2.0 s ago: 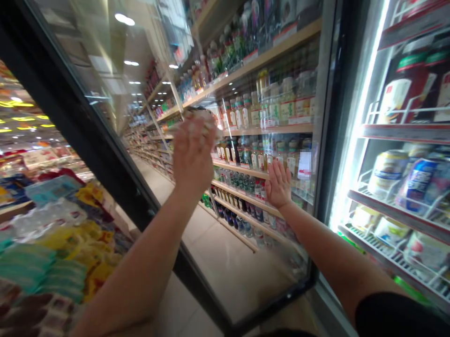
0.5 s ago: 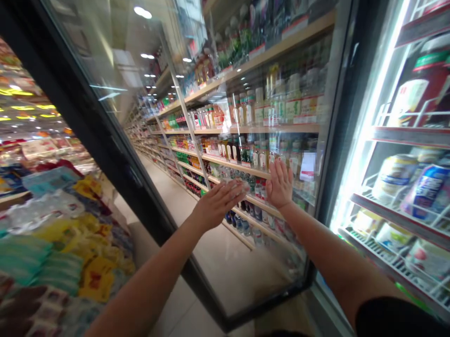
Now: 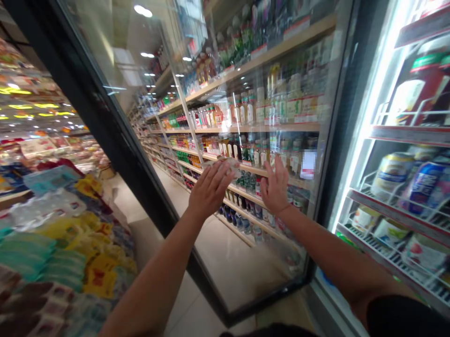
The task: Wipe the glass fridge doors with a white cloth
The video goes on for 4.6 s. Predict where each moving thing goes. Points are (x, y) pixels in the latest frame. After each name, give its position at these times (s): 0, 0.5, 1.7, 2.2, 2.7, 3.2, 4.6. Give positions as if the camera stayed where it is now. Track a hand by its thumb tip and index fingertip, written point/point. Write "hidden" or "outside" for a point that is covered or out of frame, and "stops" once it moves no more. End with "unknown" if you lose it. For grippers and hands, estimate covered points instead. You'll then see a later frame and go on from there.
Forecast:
white cloth: (229, 169) (229, 164) (261, 164) (264, 133) (253, 113) (265, 112) (316, 135)
left hand: (224, 187)/(235, 174) (225, 194)/(222, 177) (230, 184)/(226, 163) stops
right hand: (264, 180)/(267, 161) (223, 188)/(218, 172) (255, 171)/(255, 151) (255, 144)/(256, 119) (248, 131)/(245, 103) (258, 132)/(256, 104) (312, 136)/(320, 121)

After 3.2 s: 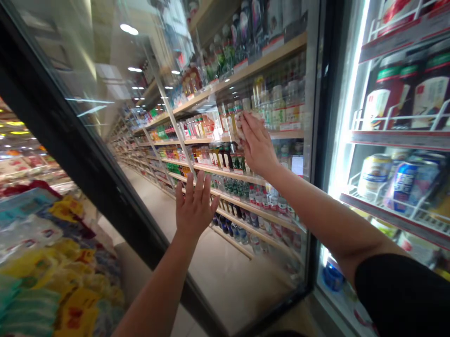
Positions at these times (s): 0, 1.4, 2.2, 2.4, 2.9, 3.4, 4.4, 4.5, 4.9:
white cloth: (248, 125) (301, 143) (295, 130) (284, 146) (264, 133) (242, 135) (211, 141) (208, 143) (227, 121)
right hand: (244, 144)/(239, 118) (297, 145)/(303, 129) (287, 137)/(293, 120) (276, 150)/(281, 131) (256, 145)/(256, 123) (238, 153)/(232, 131) (214, 153)/(197, 134) (211, 157)/(191, 142) (224, 137)/(210, 116)

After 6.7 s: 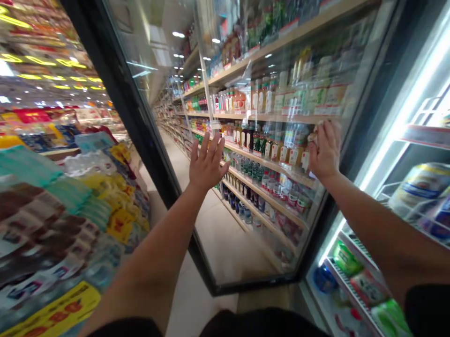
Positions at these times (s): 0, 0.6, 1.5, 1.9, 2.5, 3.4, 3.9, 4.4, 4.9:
white cloth: (321, 137) (285, 138) (267, 157) (272, 159) (287, 150) (322, 147) (299, 140) (293, 145) (277, 144)
left hand: (228, 163)/(224, 139) (228, 163)/(225, 139) (229, 162)/(225, 138) (230, 163)/(225, 138) (228, 162)/(224, 138) (228, 163)/(225, 139) (228, 163)/(224, 139) (217, 181)/(211, 163) (213, 190)/(206, 175)
right hand: (311, 143)/(316, 124) (272, 152)/(272, 131) (261, 166)/(255, 150) (266, 170)/(259, 155) (280, 165)/(274, 148) (310, 156)/(319, 138) (289, 155)/(288, 135) (283, 157)/(280, 139) (266, 159)/(264, 141)

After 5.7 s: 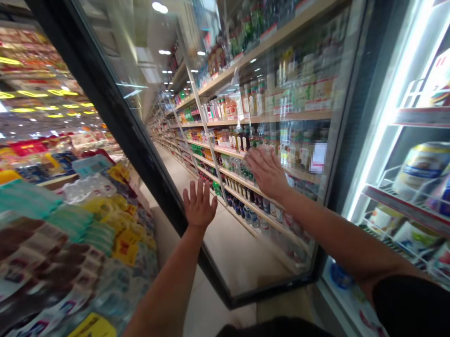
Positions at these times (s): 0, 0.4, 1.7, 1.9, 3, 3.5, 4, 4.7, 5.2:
white cloth: (259, 158) (268, 167) (256, 161) (256, 175) (302, 156) (325, 169) (294, 173) (246, 154) (232, 158)
right hand: (255, 175)/(244, 161) (265, 180)/(254, 167) (253, 176)/(242, 161) (256, 184)/(242, 172) (292, 171)/(293, 154) (317, 169)/(327, 154) (287, 178)/(291, 161) (241, 173)/(232, 157) (227, 174)/(214, 158)

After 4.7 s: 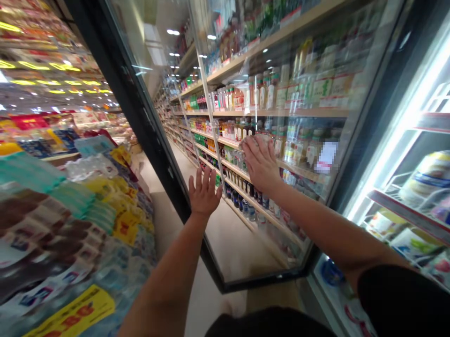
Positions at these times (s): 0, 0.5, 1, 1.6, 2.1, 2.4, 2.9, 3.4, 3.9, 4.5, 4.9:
white cloth: (257, 146) (242, 148) (252, 163) (293, 153) (324, 150) (324, 163) (320, 146) (279, 146) (265, 155) (237, 176) (255, 181)
right hand: (249, 165)/(242, 147) (235, 164)/(224, 146) (251, 175)/(236, 163) (281, 167)/(277, 151) (311, 161)/(322, 142) (312, 170)/(323, 153) (306, 156)/(318, 137) (269, 160)/(269, 142) (256, 168)/(251, 152) (238, 188)/(224, 178) (256, 190)/(242, 182)

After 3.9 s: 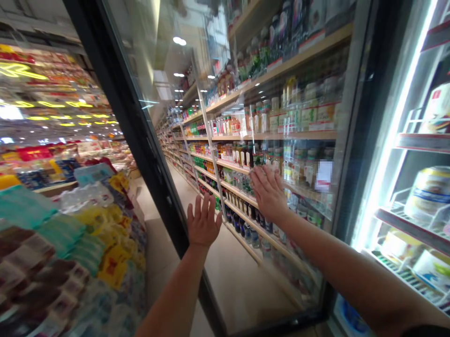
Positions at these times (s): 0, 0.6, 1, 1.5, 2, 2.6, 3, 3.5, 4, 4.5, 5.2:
white cloth: (264, 178) (237, 201) (256, 205) (288, 194) (323, 188) (302, 187) (276, 188) (244, 197) (226, 206) (228, 215) (203, 228)
left hand: (219, 211)/(214, 197) (219, 211)/(214, 197) (219, 210)/(213, 196) (221, 211)/(214, 196) (221, 212)/(214, 196) (221, 213)/(214, 199) (222, 214)/(215, 198) (222, 214)/(216, 198) (246, 231)/(243, 206) (241, 227)/(245, 212) (219, 237)/(211, 220)
right hand: (257, 192)/(250, 176) (239, 214)/(224, 204) (258, 215)/(244, 207) (283, 203)/(276, 188) (315, 191)/(325, 176) (293, 194)/(300, 177) (268, 199)/(265, 182) (237, 210)/(229, 194) (233, 217)/(222, 198) (268, 188)/(268, 169) (271, 189)/(271, 169)

